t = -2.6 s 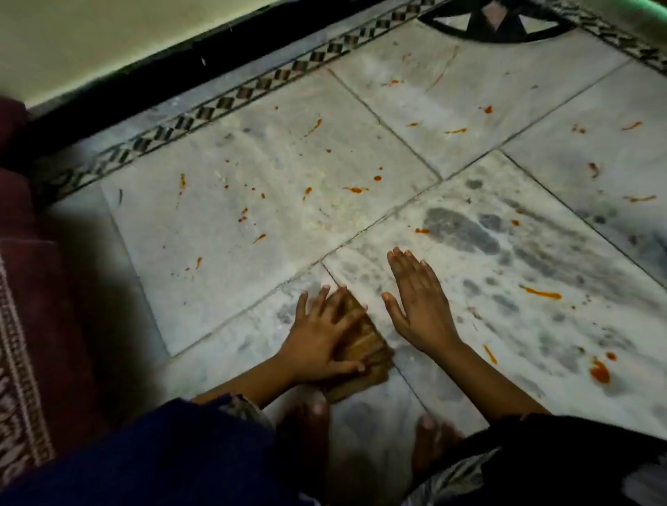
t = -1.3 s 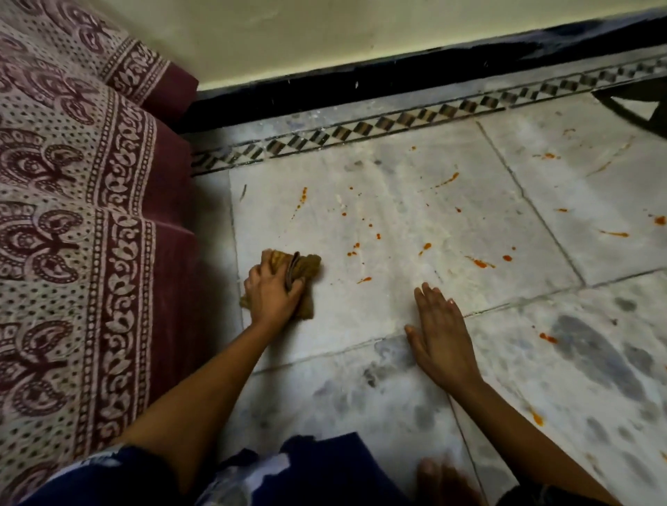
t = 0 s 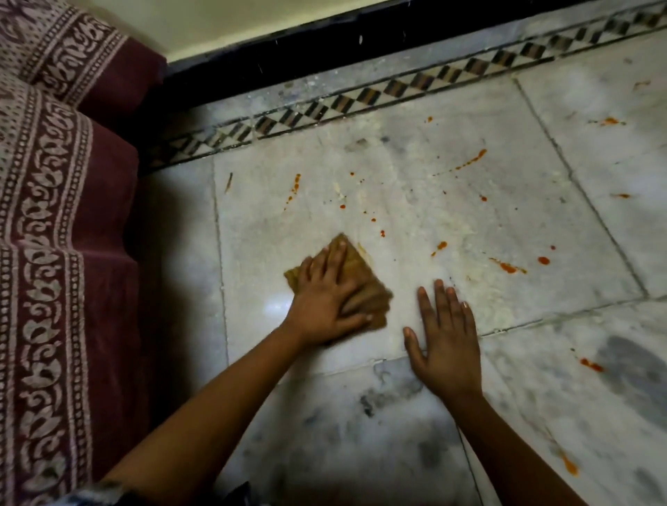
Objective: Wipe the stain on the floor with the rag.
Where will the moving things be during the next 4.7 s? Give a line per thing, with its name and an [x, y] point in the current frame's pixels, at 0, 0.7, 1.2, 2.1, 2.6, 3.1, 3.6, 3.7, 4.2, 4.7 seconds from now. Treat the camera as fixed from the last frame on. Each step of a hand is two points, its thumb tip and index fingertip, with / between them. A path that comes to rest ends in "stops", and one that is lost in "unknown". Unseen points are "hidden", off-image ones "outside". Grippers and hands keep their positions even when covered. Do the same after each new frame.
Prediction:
mustard-brown patterned rag: [340, 284] [294, 262] [287, 256] [281, 230] [303, 215] [349, 188] [340, 203] [318, 188] [337, 203] [362, 195]
left hand: [369, 312]/[365, 273] [326, 263]/[318, 233] [319, 255]/[307, 227] [304, 239]/[301, 208] [326, 226]/[325, 197] [370, 201]/[375, 172] [366, 215]/[366, 185] [344, 189]/[332, 161] [365, 204]/[346, 173] [392, 197]/[369, 167]
right hand: [410, 326]/[425, 287] [409, 324]/[426, 287] [398, 310]/[416, 278] [376, 277]/[402, 239] [379, 277]/[406, 241] [374, 278]/[401, 242] [375, 277]/[402, 241] [376, 276]/[402, 240] [442, 310]/[481, 279] [440, 311]/[479, 279]

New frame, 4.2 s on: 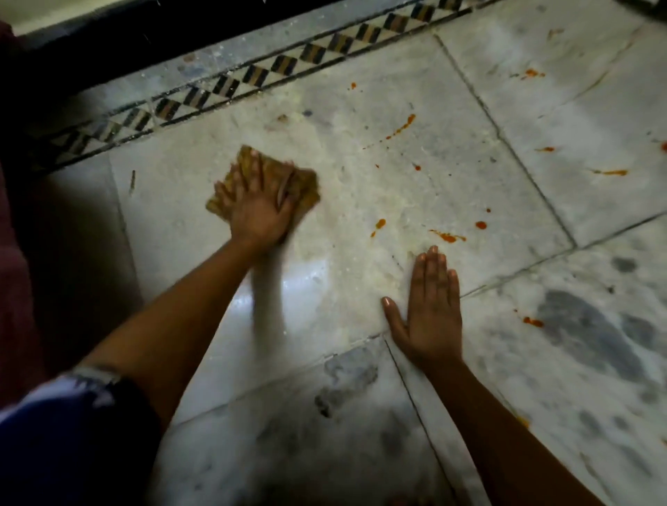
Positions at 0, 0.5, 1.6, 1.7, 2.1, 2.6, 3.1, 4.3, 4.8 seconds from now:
mustard-brown patterned rag: [264, 192] [290, 180] [402, 219] [387, 230] [429, 225] [466, 223] [474, 226] [401, 169] [378, 149]
left hand: [295, 189]/[269, 157] [323, 178]/[294, 147] [436, 245]/[436, 205] [413, 261]/[421, 216] [455, 262]/[468, 222] [507, 253]/[492, 233] [498, 257]/[515, 205] [423, 190]/[444, 153] [406, 165]/[413, 128]
right hand: [388, 293]/[424, 254] [387, 295]/[422, 255] [441, 286]/[486, 260] [444, 286]/[486, 261] [460, 286]/[509, 267] [461, 287]/[508, 266] [461, 287]/[510, 266] [461, 233]/[498, 205] [459, 204]/[490, 176]

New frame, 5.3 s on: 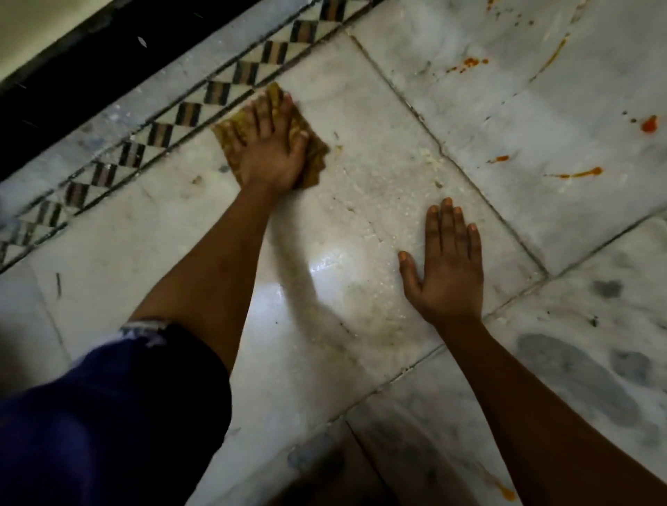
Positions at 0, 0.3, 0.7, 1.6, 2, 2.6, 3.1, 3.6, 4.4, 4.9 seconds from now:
mustard-brown patterned rag: [270, 139] [253, 142] [300, 186] [191, 203] [182, 182] [358, 306] [392, 264] [418, 131] [442, 35] [455, 29]
left hand: [302, 133]/[281, 99] [283, 134]/[243, 96] [335, 200]/[336, 156] [211, 174]/[167, 170] [225, 159]/[168, 139] [381, 353]/[398, 296] [422, 263]/[433, 226] [446, 142]/[443, 84] [489, 24]/outside [489, 29]/outside
right hand: [406, 248]/[438, 208] [405, 247]/[437, 207] [406, 248]/[438, 207] [405, 248]/[438, 208] [405, 248]/[438, 208] [446, 299]/[471, 256] [538, 315]/[578, 266] [537, 235]/[589, 198] [574, 187]/[638, 170] [574, 188]/[637, 173]

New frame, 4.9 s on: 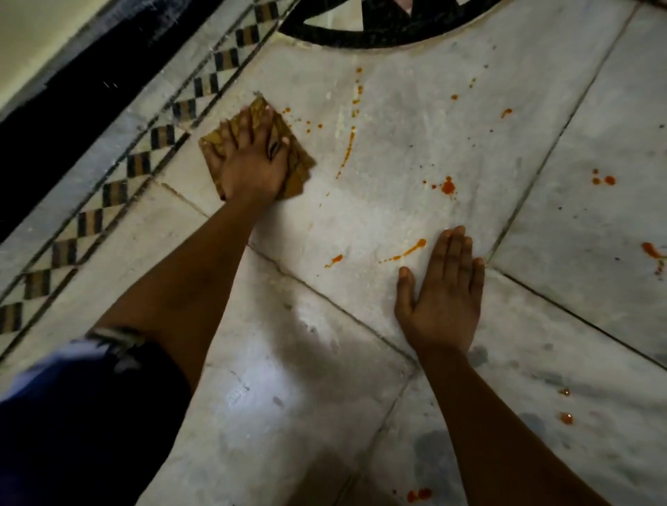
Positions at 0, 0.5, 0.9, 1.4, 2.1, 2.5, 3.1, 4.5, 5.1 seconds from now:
mustard-brown patterned rag: [256, 150] [248, 123] [287, 142] [308, 162] [326, 98] [332, 156] [320, 168] [336, 189] [410, 134]
left hand: [284, 143]/[266, 111] [267, 109]/[243, 80] [311, 133]/[305, 97] [331, 145]/[324, 110] [360, 93]/[360, 60] [362, 159]/[373, 126] [350, 169]/[359, 138] [377, 186]/[367, 147] [446, 137]/[450, 90]
right hand: [409, 266]/[456, 233] [409, 265]/[454, 232] [411, 266]/[455, 234] [409, 268]/[452, 235] [409, 268]/[450, 237] [408, 267]/[450, 236] [408, 265]/[451, 235] [505, 237]/[548, 200] [501, 233]/[544, 202]

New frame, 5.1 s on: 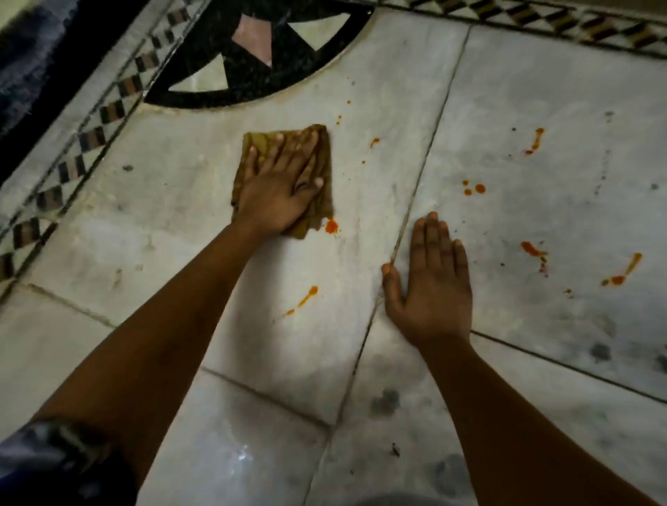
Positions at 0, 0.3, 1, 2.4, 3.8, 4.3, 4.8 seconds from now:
mustard-brown patterned rag: [283, 180] [309, 95] [353, 131] [329, 186] [340, 212] [323, 258] [301, 264]
left hand: [317, 177]/[311, 132] [339, 89]/[330, 53] [396, 126]/[392, 90] [356, 179]/[347, 139] [363, 207]/[366, 169] [348, 258]/[353, 215] [324, 265]/[322, 220]

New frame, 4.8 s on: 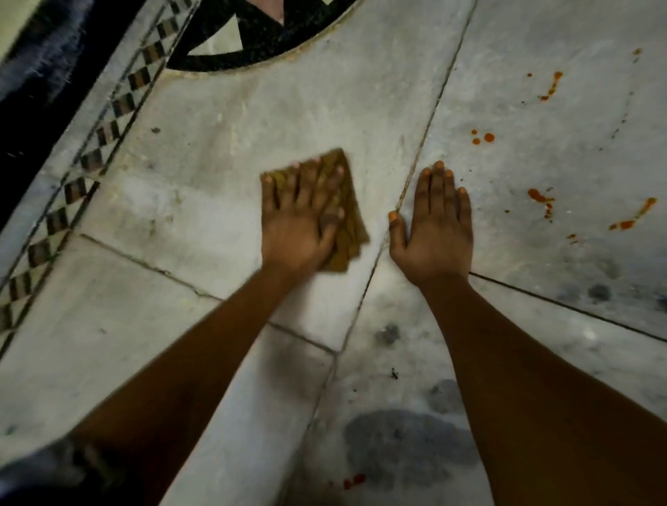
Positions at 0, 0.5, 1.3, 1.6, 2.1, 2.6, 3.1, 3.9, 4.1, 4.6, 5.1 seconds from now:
mustard-brown patterned rag: [313, 212] [300, 198] [267, 285] [240, 175] [287, 305] [524, 429] outside [662, 480] outside outside outside
left hand: [334, 212]/[333, 171] [324, 203]/[324, 161] [307, 297]/[303, 242] [272, 166]/[238, 131] [297, 296]/[285, 261] [574, 350]/[594, 391] outside/[639, 392] [595, 476]/[569, 401] unknown
right hand: [394, 212]/[430, 169] [394, 212]/[431, 168] [360, 250]/[396, 210] [359, 251]/[395, 208] [364, 294]/[394, 262] outside/[591, 348] outside outside outside outside outside/[651, 487]

